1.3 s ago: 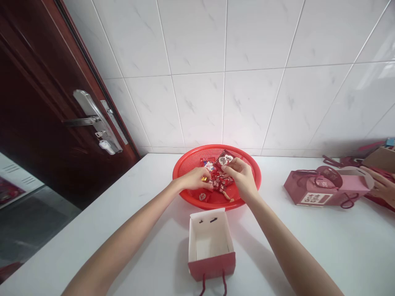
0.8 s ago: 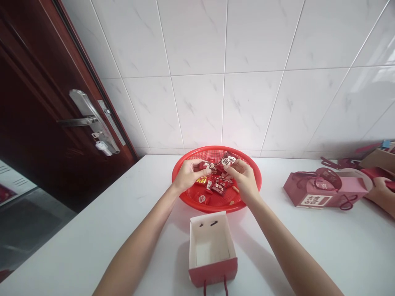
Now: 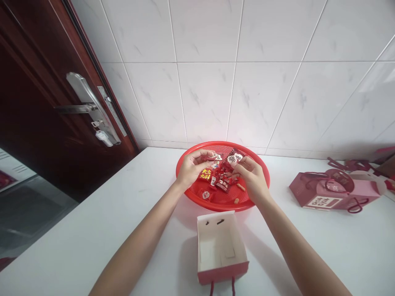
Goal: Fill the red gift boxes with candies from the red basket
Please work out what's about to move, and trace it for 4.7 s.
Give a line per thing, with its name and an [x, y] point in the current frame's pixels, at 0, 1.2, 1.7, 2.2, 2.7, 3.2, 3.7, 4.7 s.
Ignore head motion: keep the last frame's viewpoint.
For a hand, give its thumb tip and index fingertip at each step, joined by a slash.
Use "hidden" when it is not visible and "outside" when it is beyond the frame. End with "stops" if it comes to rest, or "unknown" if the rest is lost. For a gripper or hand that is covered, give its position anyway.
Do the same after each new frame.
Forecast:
dark red candy packet with white oval label: [235, 159] [235, 165] [238, 165] [240, 164] [242, 164] [238, 167] [240, 165] [236, 167]
dark red candy packet with white oval label: [214, 159] [216, 163] [212, 196] [208, 200] [206, 196] stops
red candy bar with long white label: [214, 181] [214, 181] [214, 181] [214, 181] [218, 177] [217, 162] [225, 163] [220, 170]
left hand: [217, 162]/[213, 156] [219, 170]/[218, 159] [209, 189]/[210, 195] [213, 195]/[216, 196] [213, 181]/[217, 184] [213, 163]/[211, 160] [219, 171]/[221, 171] [225, 178]/[226, 169]
right hand: [230, 161]/[234, 166] [228, 164]/[232, 166] [231, 165]/[234, 166] [234, 161]/[236, 164] [235, 162]/[238, 164] [231, 166]/[233, 165] [230, 161]/[233, 163] [225, 169]/[227, 164]

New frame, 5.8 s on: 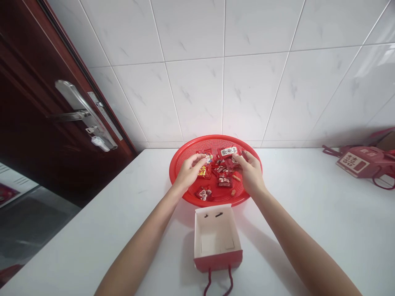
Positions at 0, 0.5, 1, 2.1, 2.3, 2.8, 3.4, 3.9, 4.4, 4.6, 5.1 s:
dark red candy packet with white oval label: [232, 162] [232, 159] [237, 157] [236, 158] [237, 158] [237, 158] [243, 155] [243, 154] [241, 155] stops
red candy bar with long white label: [228, 151] [228, 149] [238, 145] [236, 146] [237, 146] [236, 146] [247, 143] [247, 143] [244, 143] [242, 144] [240, 144]
right hand: [231, 152]/[234, 154] [232, 149]/[235, 154] [240, 147]/[240, 149] [240, 149]/[240, 153] [240, 149]/[241, 152] [240, 149]/[240, 152] [249, 147]/[249, 151] [248, 146]/[249, 150] [245, 147]/[246, 150] stops

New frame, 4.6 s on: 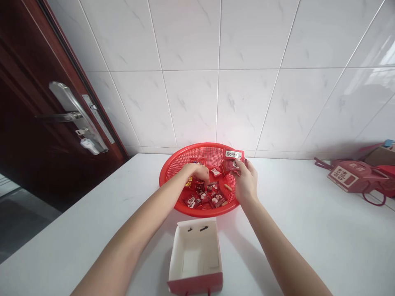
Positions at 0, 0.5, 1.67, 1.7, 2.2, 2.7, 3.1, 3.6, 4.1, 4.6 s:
red candy bar with long white label: [233, 155] [232, 154] [232, 154] [232, 154] [231, 154] [239, 153] [238, 153] [234, 154] [222, 158] [219, 151]
red snack packet with yellow lettering: [189, 182] [189, 182] [189, 182] [189, 182] [189, 182] [189, 182] [198, 201] [211, 180] [213, 155] [214, 147]
left hand: [204, 190]/[202, 184] [202, 206]/[204, 196] [217, 209]/[214, 200] [219, 207]/[215, 199] [201, 163]/[198, 164] [206, 170]/[202, 170] [204, 203]/[202, 194] [220, 178]/[206, 175] [219, 144]/[214, 156] [221, 150]/[218, 148]
right hand: [235, 158]/[237, 163] [234, 158]/[235, 162] [233, 157]/[235, 161] [233, 157]/[235, 161] [232, 158]/[233, 162] [240, 157]/[241, 160] [239, 156]/[241, 161] [236, 157]/[238, 161] [225, 159]/[226, 159] [225, 158]/[225, 161]

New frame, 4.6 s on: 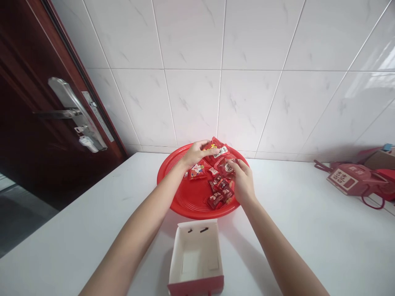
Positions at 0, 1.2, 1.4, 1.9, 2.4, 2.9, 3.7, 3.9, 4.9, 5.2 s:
red candy bar with long white label: [220, 151] [234, 160] [239, 159] stops
red snack packet with yellow lettering: [215, 148] [226, 157] [230, 156] [230, 157] [230, 157] [229, 157] [230, 157] [230, 157] [231, 157] [235, 156]
left hand: [223, 151]/[219, 148] [220, 143]/[222, 159] [222, 168]/[219, 172] [224, 194]/[221, 182] [216, 177]/[219, 176] [222, 208]/[219, 196] [217, 188]/[222, 188] [222, 185]/[230, 186] unknown
right hand: [226, 159]/[226, 162] [234, 156]/[232, 159] [240, 155]/[238, 161] stops

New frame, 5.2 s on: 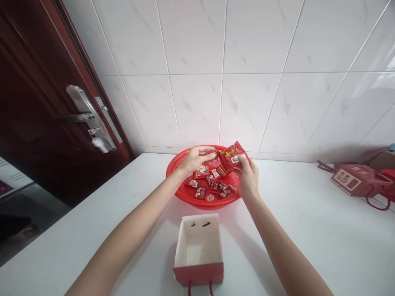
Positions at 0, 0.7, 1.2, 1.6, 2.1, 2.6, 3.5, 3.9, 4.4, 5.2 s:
red candy bar with long white label: [238, 159] [225, 162] [222, 166] [215, 173] [216, 172] [217, 171] [221, 167] [220, 167] [223, 165] [225, 163]
red snack packet with yellow lettering: [233, 155] [219, 157] [217, 160] [215, 168] [216, 167] [216, 164] [219, 160] [218, 160] [219, 160] [222, 158]
small red and white candy: hidden [207, 160] [208, 165] [209, 170] [210, 173] [212, 172] [209, 166] [210, 167] [212, 174] [216, 168]
left hand: [219, 155]/[217, 151] [208, 163]/[207, 155] [208, 168]/[206, 159] [209, 172]/[212, 164] [211, 174]/[213, 164] [212, 174]/[213, 168] [210, 167]/[208, 162] [211, 167]/[208, 163] [214, 176]/[216, 175] [216, 171]/[215, 165]
right hand: [238, 155]/[236, 159] [224, 156]/[225, 161] [218, 160]/[222, 162] [210, 168]/[215, 169] [210, 171]/[216, 167] [212, 170]/[218, 165] [216, 165]/[222, 162] [214, 166]/[221, 162] [215, 165]/[223, 162] [218, 162]/[226, 159]

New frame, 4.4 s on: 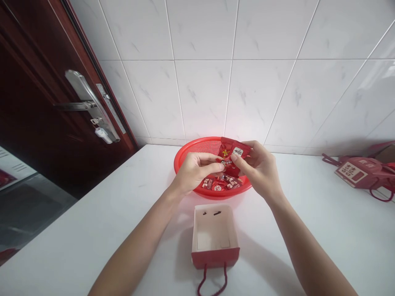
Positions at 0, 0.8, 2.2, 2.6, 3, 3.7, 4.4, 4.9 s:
small red and white candy: [224, 164] [229, 157] [226, 157] [225, 156] [227, 157] [225, 158] [221, 160] [220, 154]
left hand: [228, 165]/[229, 164] [231, 160]/[228, 155] [226, 164]/[223, 154] [223, 163]/[223, 154] [224, 163]/[227, 154] [228, 160]/[224, 151] [227, 164]/[224, 155] [225, 160]/[221, 152]

